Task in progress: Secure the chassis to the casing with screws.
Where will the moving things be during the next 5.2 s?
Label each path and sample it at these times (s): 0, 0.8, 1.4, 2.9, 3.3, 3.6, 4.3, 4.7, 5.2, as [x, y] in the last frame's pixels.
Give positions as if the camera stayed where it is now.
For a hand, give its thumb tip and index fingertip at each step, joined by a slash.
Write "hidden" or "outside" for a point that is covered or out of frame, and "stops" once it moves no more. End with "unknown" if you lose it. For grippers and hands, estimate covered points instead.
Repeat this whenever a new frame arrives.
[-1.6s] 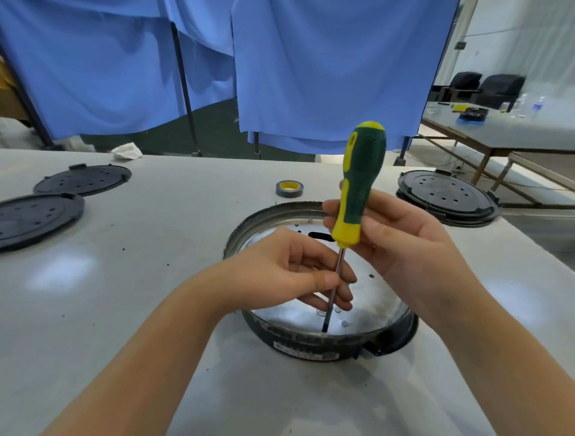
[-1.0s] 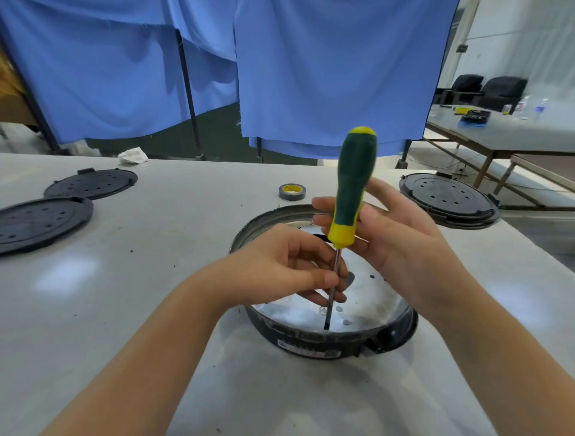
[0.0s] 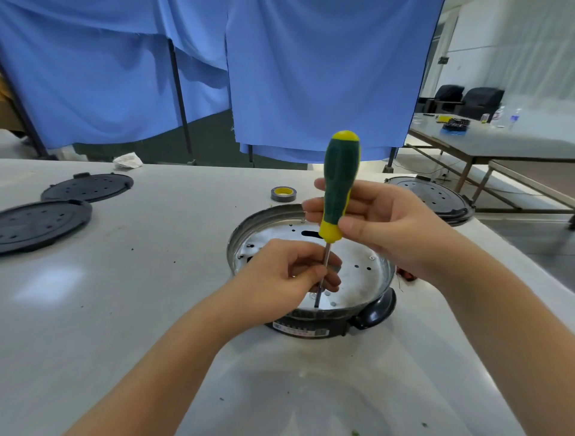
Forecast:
green and yellow screwdriver: [335, 205] [328, 207] [328, 206] [345, 209] [328, 209] [336, 210] [324, 217] [333, 216] [336, 216]
left hand: [321, 268]/[340, 264] [327, 272]/[343, 267] [324, 269]/[338, 270] [351, 309]/[341, 271] [327, 274]/[333, 277] [339, 283]/[327, 289] stops
right hand: [331, 231]/[313, 191] [317, 226]/[317, 200] [330, 211]/[309, 188] [298, 228]/[323, 214] [342, 160]/[312, 125] [324, 156]/[335, 150] [297, 165]/[328, 169] [321, 158]/[328, 170] [316, 164]/[333, 171]

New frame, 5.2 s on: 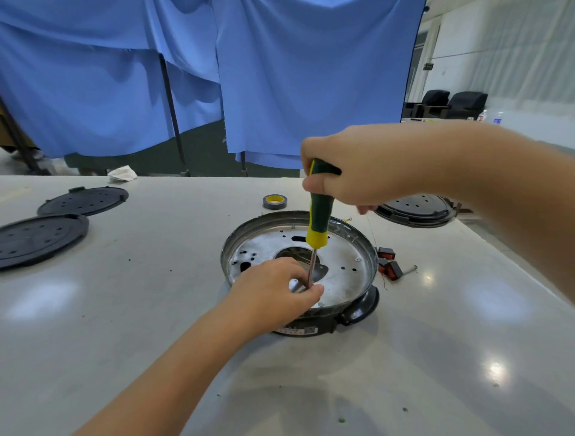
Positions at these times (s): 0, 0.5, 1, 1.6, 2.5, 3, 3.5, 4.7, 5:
green and yellow screwdriver: [319, 222] [313, 224] [308, 226] [301, 222] [412, 205] [443, 253] [429, 265] [428, 270] [428, 270]
left hand: [323, 283]/[313, 290] [323, 283]/[313, 289] [322, 282]/[313, 292] [320, 281]/[314, 288] [339, 305]/[319, 287] [359, 309]/[328, 285] [359, 309]/[329, 285] [366, 302]/[330, 282] [367, 300]/[331, 279]
right hand: [298, 176]/[313, 182] [288, 184]/[302, 185] [284, 190]/[297, 183] [277, 186]/[289, 172] [428, 169]/[435, 181] [438, 262]/[447, 247] [424, 273]/[426, 257] [404, 252]/[402, 253] [397, 245]/[399, 248]

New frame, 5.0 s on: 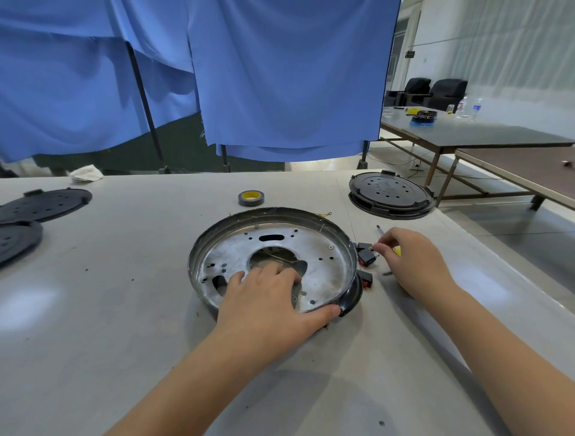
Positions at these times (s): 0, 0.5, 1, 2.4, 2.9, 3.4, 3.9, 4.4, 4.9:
round black casing with metal chassis: [274, 267] [273, 272] [277, 267] [288, 217] [305, 215] [298, 215] [274, 189] [271, 194] [267, 221]
left hand: [340, 306]/[305, 282] [263, 325]/[264, 258] [222, 291]/[203, 298] [279, 285]/[274, 291] [257, 281]/[263, 287] [265, 277]/[264, 285] [239, 268]/[246, 278] [235, 266]/[246, 279] [228, 283]/[240, 293]
right hand: [376, 240]/[378, 244] [324, 241]/[322, 243] [332, 234]/[329, 236] [334, 237]/[313, 222] unknown

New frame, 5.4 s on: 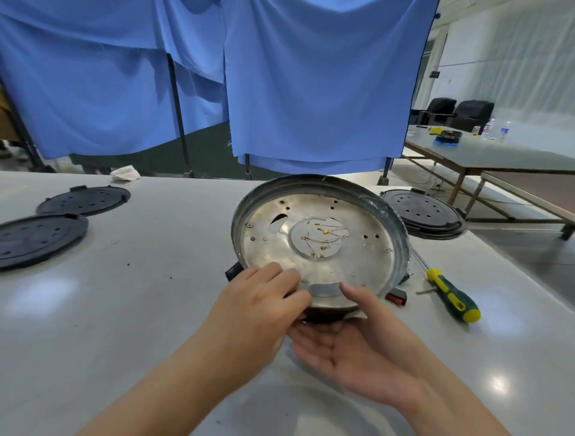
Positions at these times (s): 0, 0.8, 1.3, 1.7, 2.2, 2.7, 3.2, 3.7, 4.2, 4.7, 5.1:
round black casing with metal chassis: [320, 245] [340, 229] [324, 246] [322, 256] [320, 257] [321, 257] [321, 257] [318, 252] [324, 239] stops
long silver screw: [425, 291] [425, 291] [425, 291] [425, 291] [425, 291] [425, 291] [413, 279] [368, 232] [303, 279] [298, 285] hidden
left hand: [281, 310]/[286, 312] [286, 285]/[293, 289] [295, 283]/[308, 295] [299, 276]/[301, 303] [292, 273]/[292, 302] [296, 273]/[291, 298] [295, 273]/[289, 301] [295, 284]/[295, 296] [292, 290]/[298, 285] stops
right hand: [328, 301]/[288, 314] [328, 303]/[304, 289] [312, 297]/[287, 295] [314, 278]/[287, 302] [367, 321]/[365, 323] [415, 270]/[408, 260] [423, 271]/[418, 275] [378, 234]/[375, 229] [310, 278]/[312, 278] [301, 287]/[305, 287] [293, 288]/[294, 289]

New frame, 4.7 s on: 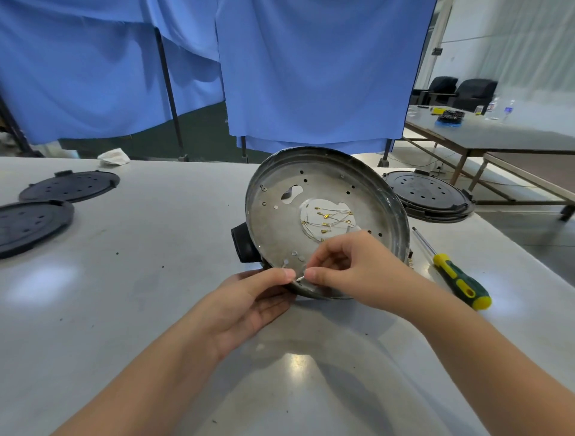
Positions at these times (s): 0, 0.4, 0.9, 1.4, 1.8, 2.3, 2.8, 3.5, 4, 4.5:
green and yellow screwdriver: [452, 271] [452, 271] [452, 271] [452, 271] [452, 271] [447, 266] [497, 209] [383, 196] [383, 196] [370, 193]
round black casing with metal chassis: [326, 223] [329, 225] [331, 223] [327, 225] [328, 234] [334, 234] [325, 243] [338, 250] stops
long silver screw: [300, 279] hidden hidden hidden [308, 288] stops
left hand: [292, 278]/[299, 273] [293, 281]/[301, 277] [294, 279]/[302, 273] [293, 281]/[299, 276] [294, 279]/[295, 276] [299, 274]/[299, 278] [284, 288]/[281, 286] [299, 286]/[295, 289] stops
right hand: [301, 276]/[306, 276] [293, 277]/[294, 278] [294, 276]/[292, 276] [292, 275]/[304, 270] [335, 238]/[334, 239] [442, 276]/[457, 273] [480, 212]/[502, 198] [386, 159]/[402, 140] [380, 158]/[393, 130] [353, 158]/[367, 127]

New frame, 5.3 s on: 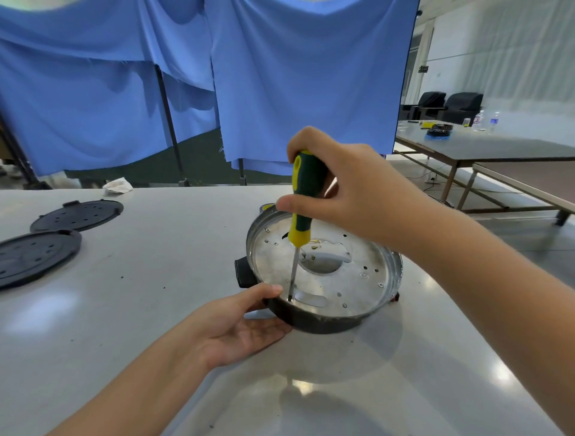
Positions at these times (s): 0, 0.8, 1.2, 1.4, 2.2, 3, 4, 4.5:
green and yellow screwdriver: [302, 220] [293, 217] [291, 217] [290, 214] [297, 215] [298, 214] [300, 227] [292, 234]
round black casing with metal chassis: [323, 265] [317, 262] [307, 261] [308, 261] [315, 264] [316, 265] [321, 278] [319, 281]
left hand: [285, 299]/[285, 301] [283, 298]/[284, 301] [282, 294]/[282, 300] [284, 293]/[284, 297] [286, 291]/[284, 296] [286, 290]/[284, 302] [286, 305]/[278, 329] [278, 293]/[258, 327]
right hand: [274, 203]/[290, 163] [273, 171]/[258, 159] [274, 149]/[289, 162] [270, 153]/[268, 163] [268, 162]/[282, 158] [272, 154]/[288, 159] [279, 175]/[273, 155] [293, 174]/[262, 152]

